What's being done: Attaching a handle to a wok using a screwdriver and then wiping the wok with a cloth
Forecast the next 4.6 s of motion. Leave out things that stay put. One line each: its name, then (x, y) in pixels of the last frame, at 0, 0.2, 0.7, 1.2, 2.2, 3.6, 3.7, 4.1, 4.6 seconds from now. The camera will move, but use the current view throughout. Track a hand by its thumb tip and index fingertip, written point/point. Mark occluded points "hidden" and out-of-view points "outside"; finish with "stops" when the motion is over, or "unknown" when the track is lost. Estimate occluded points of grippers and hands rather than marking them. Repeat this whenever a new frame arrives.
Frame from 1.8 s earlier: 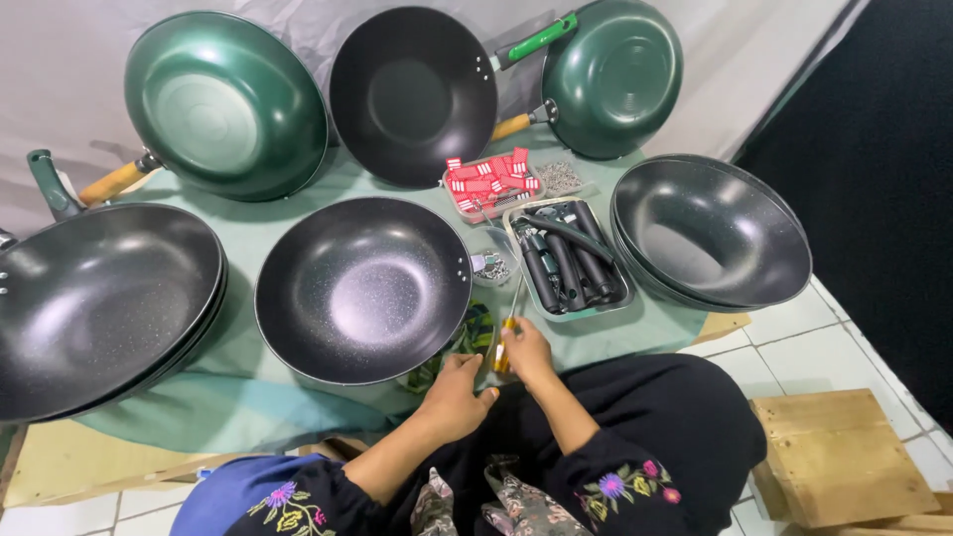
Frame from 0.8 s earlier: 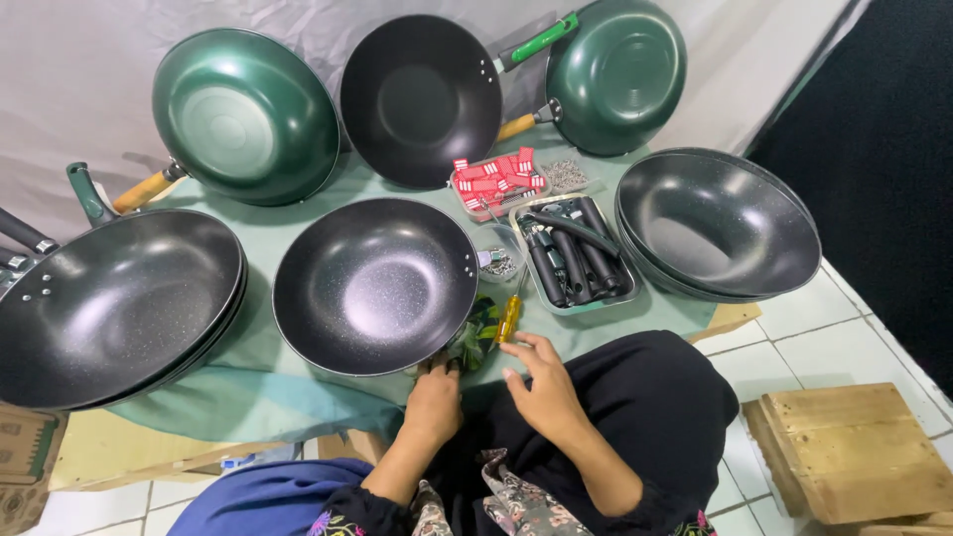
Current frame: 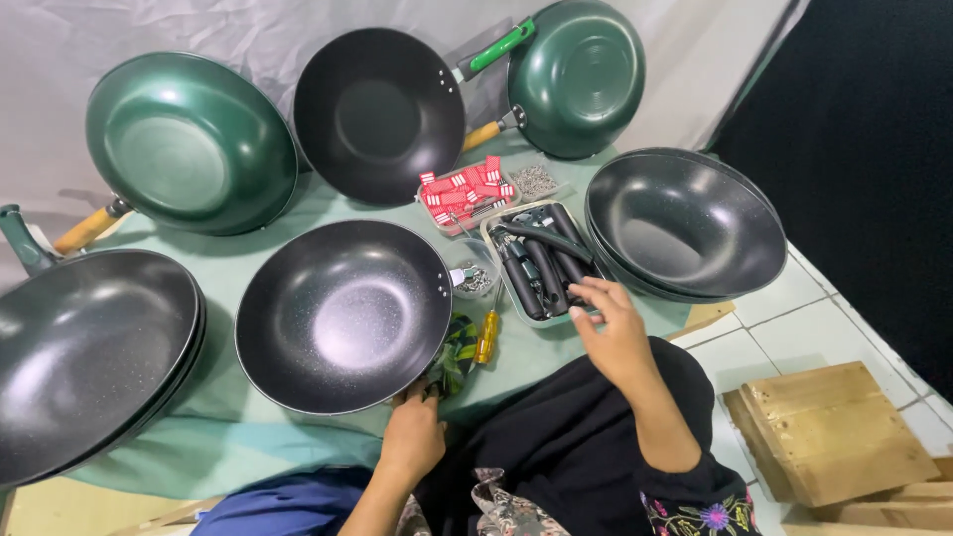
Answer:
black tubular wok handle: hidden hidden hidden hidden (475, 377) (437, 389) (440, 388) (440, 377) (506, 284)
left hand: (440, 428)/(431, 391) (444, 430)/(433, 393) (459, 420)/(436, 397) (485, 395)/(477, 369) (475, 397)/(469, 357) (449, 394)/(436, 358) (451, 396)/(441, 359) (446, 385)/(433, 355) (462, 317)/(453, 292)
right hand: (576, 314)/(571, 290) (593, 303)/(590, 280) (582, 306)/(581, 289) (576, 302)/(588, 285) (468, 392)/(467, 361) (438, 406)/(448, 374) (438, 407)/(449, 372) (438, 399)/(442, 365) (505, 302)/(505, 274)

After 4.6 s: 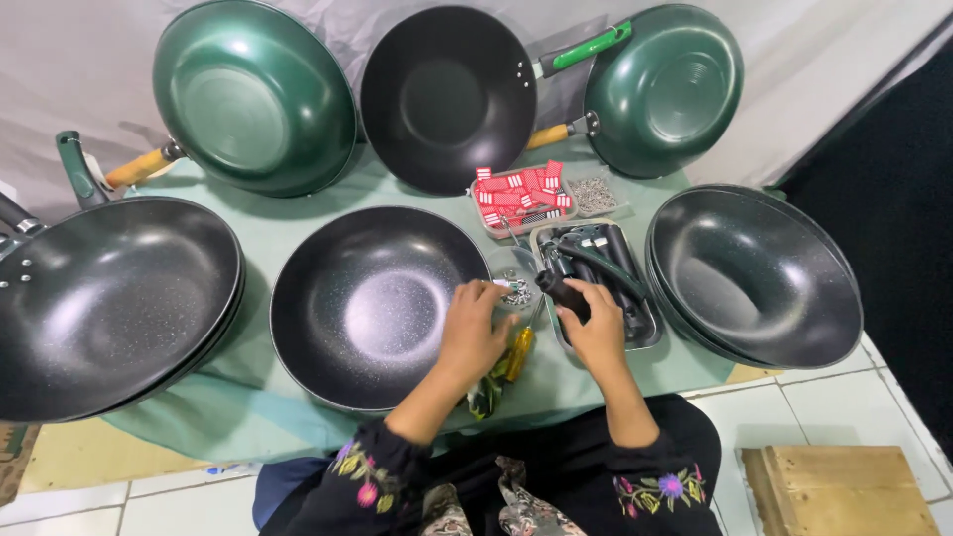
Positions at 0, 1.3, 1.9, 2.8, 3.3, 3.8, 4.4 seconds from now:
left hand: (515, 320)/(510, 293) (513, 305)/(515, 279) stops
right hand: (558, 311)/(564, 283) (563, 298)/(552, 274) (547, 298)/(538, 274) (553, 298)/(545, 277) (550, 299)/(542, 277) (543, 297)/(533, 276) (543, 297)/(534, 276)

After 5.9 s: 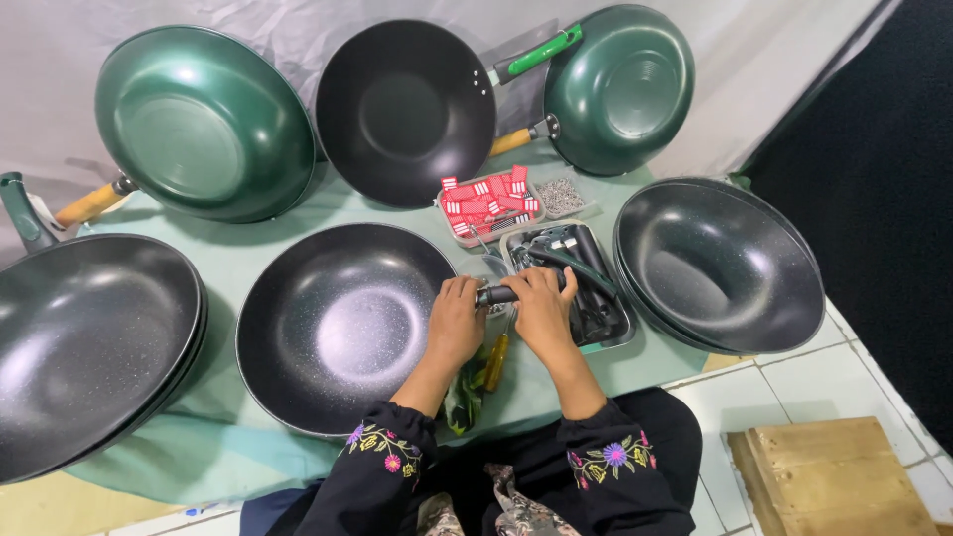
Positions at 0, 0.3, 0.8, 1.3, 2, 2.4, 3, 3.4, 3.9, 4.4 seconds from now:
right hand: (514, 305)/(504, 286) (523, 304)/(513, 284) (513, 305)/(503, 285) (515, 304)/(504, 286) (594, 292)/(586, 276) (566, 316)/(560, 309) (545, 305)/(559, 297) (545, 305)/(558, 297) (558, 308)/(558, 306) (559, 310)/(556, 301)

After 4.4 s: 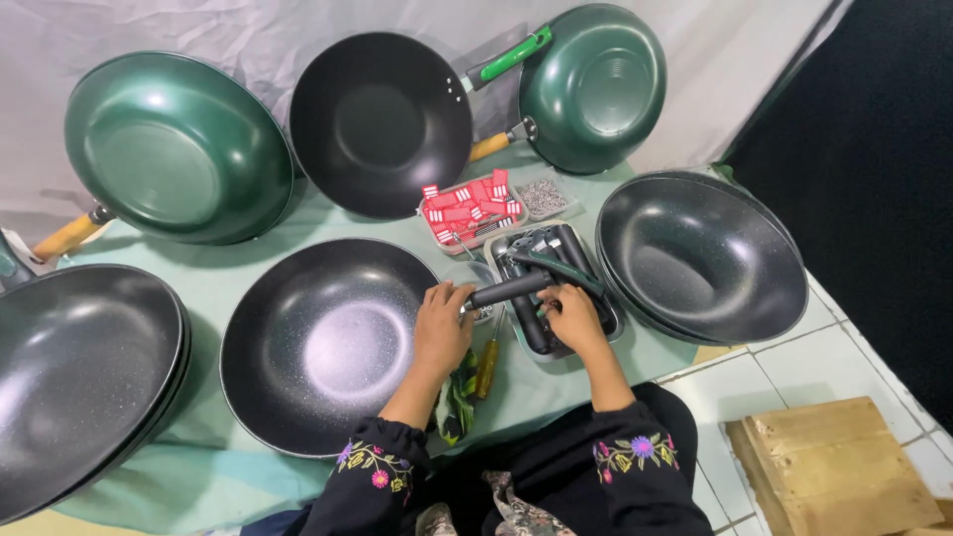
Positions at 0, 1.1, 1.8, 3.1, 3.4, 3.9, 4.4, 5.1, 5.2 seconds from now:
black tubular wok handle: (511, 289) (509, 286) (505, 286) (504, 287) (495, 299) stops
long eye bolt with green end cap: hidden hidden hidden hidden hidden hidden (467, 236) (487, 292) (483, 325)
left hand: (473, 316)/(473, 290) (472, 316)/(471, 291) (471, 316)/(469, 291) (469, 316)/(468, 293) (470, 323)/(471, 297) (469, 326)/(470, 299) (465, 331)/(458, 296) (449, 365)/(438, 334) (428, 365)/(433, 349)
right hand: (545, 311)/(542, 302) (534, 307)/(541, 294) (517, 286)/(519, 267) (534, 241)/(528, 229) (462, 250)/(468, 240) (466, 260)/(465, 242) (463, 225)/(461, 210) (513, 282)/(516, 269) (507, 320)/(510, 308)

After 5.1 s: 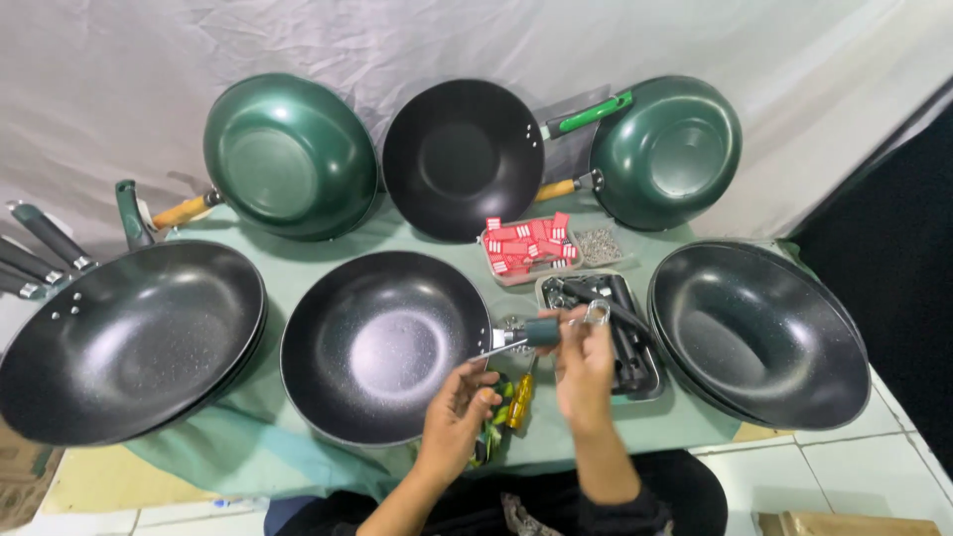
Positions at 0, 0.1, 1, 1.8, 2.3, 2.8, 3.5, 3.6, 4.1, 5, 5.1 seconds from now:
long eye bolt with green end cap: (539, 333) (529, 363) (445, 410) (448, 405) (459, 404) (446, 405) (453, 401) (453, 404) (464, 396) (476, 382) (507, 384)
left hand: (492, 395)/(485, 364) (471, 391)/(478, 377) (403, 406)/(409, 397) (468, 432)/(462, 392) (405, 400)/(404, 387) (401, 401)/(411, 397) (456, 419)/(411, 377) (463, 423)/(415, 377) (414, 392)/(405, 368) (491, 405)/(459, 361) (527, 411)/(502, 362)
right hand: (565, 328)/(571, 317) (554, 363)/(559, 353) (492, 419)/(477, 405) (486, 437)/(486, 425) (505, 423)/(508, 407) (473, 414)/(481, 399) (491, 439)/(485, 428) (489, 440)/(484, 427) (525, 417)/(524, 401) (531, 406)/(518, 399) (548, 401)/(531, 398)

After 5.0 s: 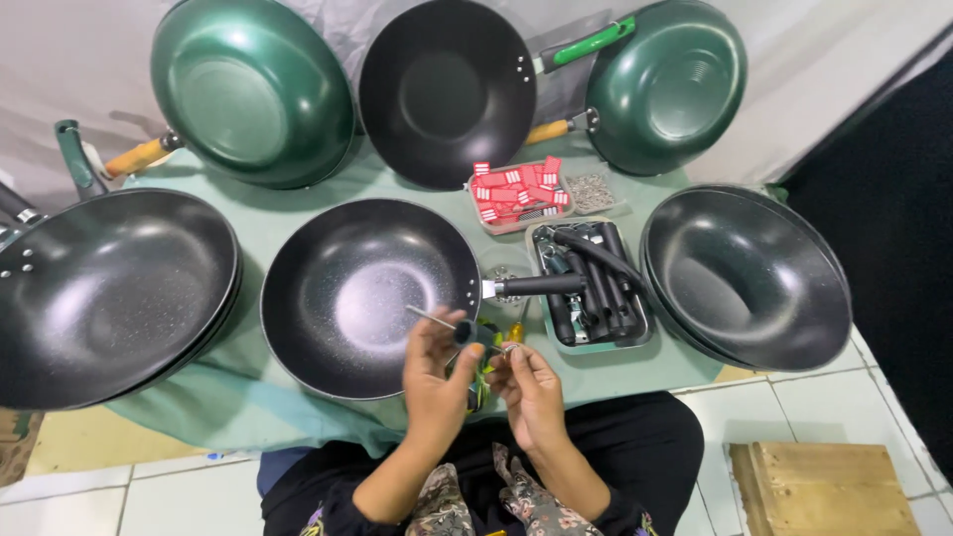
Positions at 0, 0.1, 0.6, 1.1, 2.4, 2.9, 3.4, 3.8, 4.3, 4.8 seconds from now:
long eye bolt with green end cap: (463, 331) (495, 332) (595, 314) (671, 304) (601, 283) stops
left hand: (479, 354)/(445, 310) (516, 359)/(490, 310) (602, 347)/(593, 310) (515, 304)/(514, 276) (516, 301)/(518, 280) (512, 302)/(517, 281) (517, 302)/(518, 281) stops
right hand: (519, 353)/(506, 346) (536, 348)/(519, 344) (634, 331)/(638, 317) (702, 317)/(731, 302) (606, 284)/(630, 269) (603, 284)/(609, 270) (609, 285)/(613, 272) stops

